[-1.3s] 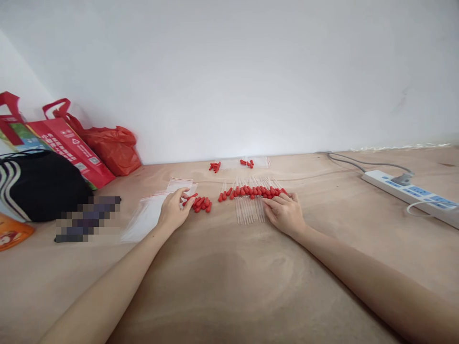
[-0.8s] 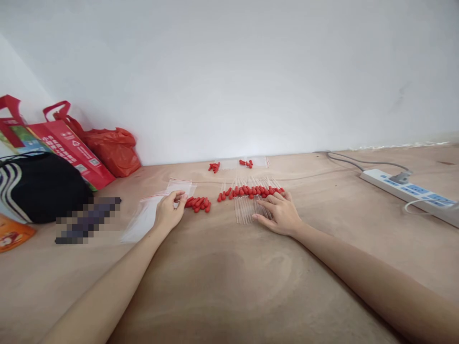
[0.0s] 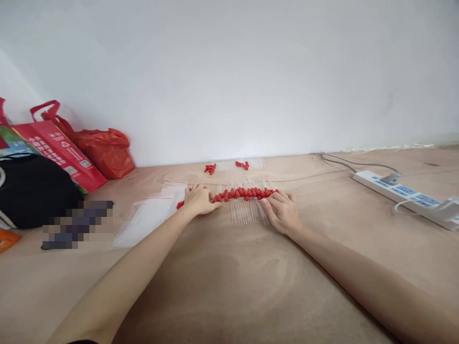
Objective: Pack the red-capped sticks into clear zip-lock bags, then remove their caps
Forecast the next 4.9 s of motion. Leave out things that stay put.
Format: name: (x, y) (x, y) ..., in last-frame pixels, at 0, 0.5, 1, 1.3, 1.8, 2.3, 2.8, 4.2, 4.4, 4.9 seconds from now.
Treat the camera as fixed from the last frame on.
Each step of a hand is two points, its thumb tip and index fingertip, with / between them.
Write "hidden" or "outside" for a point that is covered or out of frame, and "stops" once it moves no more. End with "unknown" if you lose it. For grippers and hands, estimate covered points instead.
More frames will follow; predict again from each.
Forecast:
red rubber cap: (216, 199) (211, 202) (237, 220) (237, 222) (239, 227) (212, 207) (186, 199) hidden hidden hidden
clear glass stick: hidden (222, 193) (248, 219) (247, 223) (248, 227) (263, 209) (268, 203) hidden hidden hidden
red rubber cap: hidden hidden hidden hidden hidden (218, 199) (218, 199) (215, 200) (224, 211) (229, 216)
clear glass stick: hidden hidden hidden hidden hidden hidden hidden (222, 187) (236, 198) (247, 206)
left hand: (221, 204)/(214, 201) (211, 205)/(211, 204) (231, 221)/(235, 219) (240, 226)/(242, 220) (236, 226)/(238, 230) (208, 210)/(212, 205) (188, 200)/(184, 199) (213, 203)/(211, 204) (221, 215)/(220, 215) (225, 220)/(226, 219)
right hand: (265, 201)/(265, 209) (265, 202)/(263, 192) (250, 221)/(247, 217) (250, 222)/(246, 220) (251, 226)/(250, 225) (270, 210)/(265, 208) (273, 209)/(271, 208) (261, 228)/(257, 208) (261, 226)/(258, 207) (265, 211)/(266, 197)

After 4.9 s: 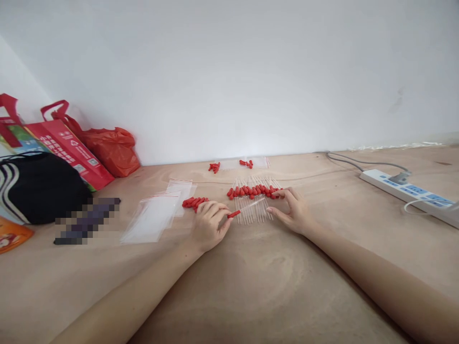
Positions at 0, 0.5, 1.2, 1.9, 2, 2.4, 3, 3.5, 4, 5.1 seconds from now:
red rubber cap: (234, 214) (243, 220) (243, 226) (193, 198) (194, 199) hidden hidden hidden hidden hidden
clear glass stick: (252, 204) (255, 220) (253, 226) (267, 201) (267, 201) (265, 202) hidden hidden hidden hidden
clear glass stick: hidden hidden hidden hidden hidden hidden hidden hidden (255, 212) (255, 224)
left hand: (231, 217)/(231, 217) (245, 225)/(247, 215) (244, 226)/(242, 228) (197, 198)/(197, 195) (200, 200)/(199, 198) (208, 204)/(207, 202) (249, 198)/(248, 192) (251, 188)/(254, 190) (230, 222)/(244, 222) (242, 225)/(244, 227)
right hand: (270, 210)/(271, 195) (256, 221)/(252, 219) (258, 226)/(255, 226) (270, 203)/(267, 203) (271, 203)/(267, 203) (267, 205)/(264, 200) (263, 210)/(264, 204) (267, 205)/(267, 204) (259, 221)/(254, 200) (258, 223)/(257, 223)

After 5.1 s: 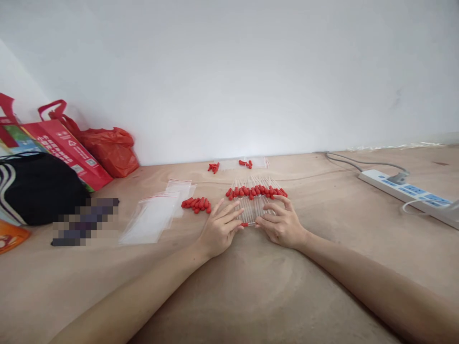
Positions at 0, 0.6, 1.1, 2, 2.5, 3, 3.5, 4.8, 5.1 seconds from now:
red rubber cap: (245, 225) (244, 225) (236, 222) (190, 200) hidden hidden hidden hidden hidden
clear glass stick: (254, 225) (253, 225) (259, 216) (252, 208) hidden hidden hidden hidden hidden
red rubber cap: hidden hidden hidden hidden hidden hidden (240, 190) (240, 225) (240, 225)
left hand: (241, 225)/(243, 227) (240, 226)/(244, 229) (232, 223)/(237, 222) (198, 200)/(194, 200) (222, 200)/(221, 200) (256, 193)/(251, 191) (247, 186)/(243, 190) (241, 225)/(241, 226) (239, 225)/(241, 228)
right hand: (258, 224)/(256, 223) (258, 224)/(257, 223) (265, 217)/(263, 215) (250, 211)/(252, 210) (249, 221)/(252, 205) (253, 227)/(253, 209) (254, 221)/(256, 207) (253, 223)/(251, 223) (254, 224)/(252, 224)

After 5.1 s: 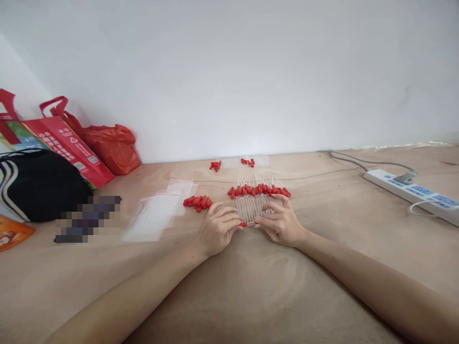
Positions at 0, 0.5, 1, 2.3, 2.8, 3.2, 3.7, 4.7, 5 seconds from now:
red rubber cap: (242, 225) (242, 226) (223, 220) (183, 198) (195, 192) (192, 181) (199, 193) hidden hidden
clear glass stick: (252, 225) (251, 226) (271, 214) (266, 205) hidden hidden hidden hidden hidden
red rubber cap: hidden hidden hidden hidden hidden hidden hidden (227, 198) (241, 220)
clear glass stick: hidden hidden hidden hidden hidden hidden hidden (241, 190) (255, 218)
left hand: (242, 225)/(243, 227) (240, 226)/(243, 229) (224, 220)/(227, 221) (185, 193)/(183, 195) (186, 190)/(187, 187) (197, 185)/(197, 184) (204, 192)/(202, 192) (229, 198)/(226, 202) (240, 223)/(239, 223)
right hand: (256, 224)/(255, 223) (257, 225)/(256, 224) (272, 214)/(269, 214) (263, 212)/(265, 200) (266, 206)/(267, 200) (267, 206)/(267, 201) (267, 205)/(267, 201) (269, 204)/(269, 191) (259, 223)/(255, 212)

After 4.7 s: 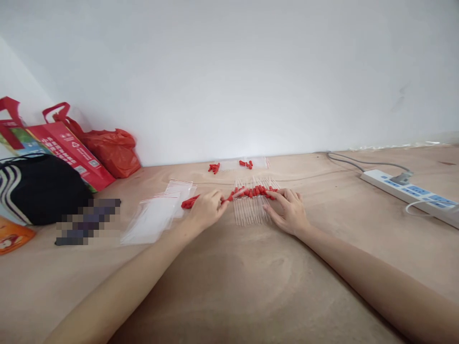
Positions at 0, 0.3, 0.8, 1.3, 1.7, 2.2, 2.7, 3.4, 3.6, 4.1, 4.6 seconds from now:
red rubber cap: (225, 200) (238, 222) (241, 225) (241, 229) (211, 205) (192, 193) hidden hidden hidden hidden hidden
clear glass stick: (238, 192) (253, 220) (250, 226) (250, 228) (268, 211) (276, 201) hidden hidden hidden hidden hidden
red rubber cap: hidden hidden hidden hidden hidden hidden (231, 197) (233, 192) (232, 191) (224, 200) (233, 210)
clear glass stick: hidden hidden hidden hidden hidden hidden hidden hidden hidden (230, 189) (249, 197)
red rubber cap: hidden hidden hidden hidden hidden hidden hidden hidden hidden (227, 195) (202, 184)
bunch of uncapped clear sticks: (245, 212) (245, 212) (245, 212) (245, 212) (245, 212) (245, 212) (245, 212) (245, 212) (245, 212) (245, 212) (234, 215)
left hand: (226, 200)/(224, 204) (237, 224)/(236, 224) (244, 230)/(244, 223) (240, 230)/(240, 231) (207, 208)/(213, 203) (201, 195)/(197, 197) (225, 194)/(224, 195) (237, 196)/(237, 192) (236, 193)/(239, 193) (225, 204)/(228, 201) (231, 216)/(236, 213)
right hand: (266, 206)/(266, 193) (256, 224)/(252, 214) (253, 226)/(249, 224) (256, 228)/(252, 229) (270, 212)/(266, 211) (282, 205)/(277, 202) (279, 206)/(277, 207) (276, 227)/(268, 207) (275, 226)/(268, 209) (268, 223)/(262, 208) (269, 212)/(265, 198)

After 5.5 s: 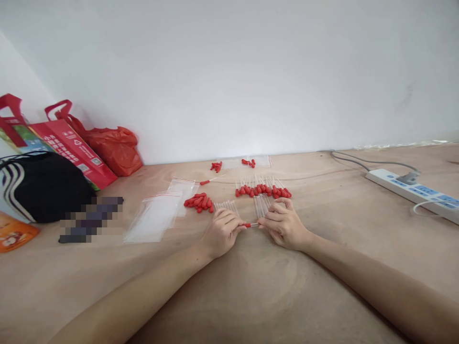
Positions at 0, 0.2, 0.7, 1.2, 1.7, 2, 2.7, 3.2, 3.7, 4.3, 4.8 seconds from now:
red rubber cap: (246, 226) (233, 220) (182, 186) (181, 188) hidden hidden hidden hidden hidden hidden hidden
clear glass stick: (255, 225) (264, 219) (259, 205) (249, 206) hidden hidden hidden hidden hidden hidden hidden
red rubber cap: (204, 183) (204, 183) (204, 183) (204, 183) (206, 182) (206, 181) (246, 223) (258, 210) (245, 219) (245, 229) (230, 224)
clear glass stick: (217, 181) (217, 181) (217, 181) (217, 181) (216, 176) (216, 175) (257, 222) (268, 210) (255, 219) (252, 228) (263, 219)
left hand: (247, 226)/(246, 228) (235, 221)/(236, 225) (185, 190)/(184, 185) (190, 186)/(188, 191) (205, 184)/(202, 184) (207, 183)/(205, 181) (245, 228)/(247, 222) (239, 227)/(249, 223) (247, 229)/(248, 215) (243, 229)/(242, 234) (228, 225)/(232, 225)
right hand: (261, 225)/(257, 227) (270, 220)/(267, 222) (263, 209)/(256, 205) (244, 216)/(248, 211) (255, 209)/(254, 207) (257, 208)/(256, 208) (259, 222)/(253, 219) (270, 213)/(265, 211) (257, 220)/(252, 217) (254, 228)/(253, 229) (269, 219)/(264, 218)

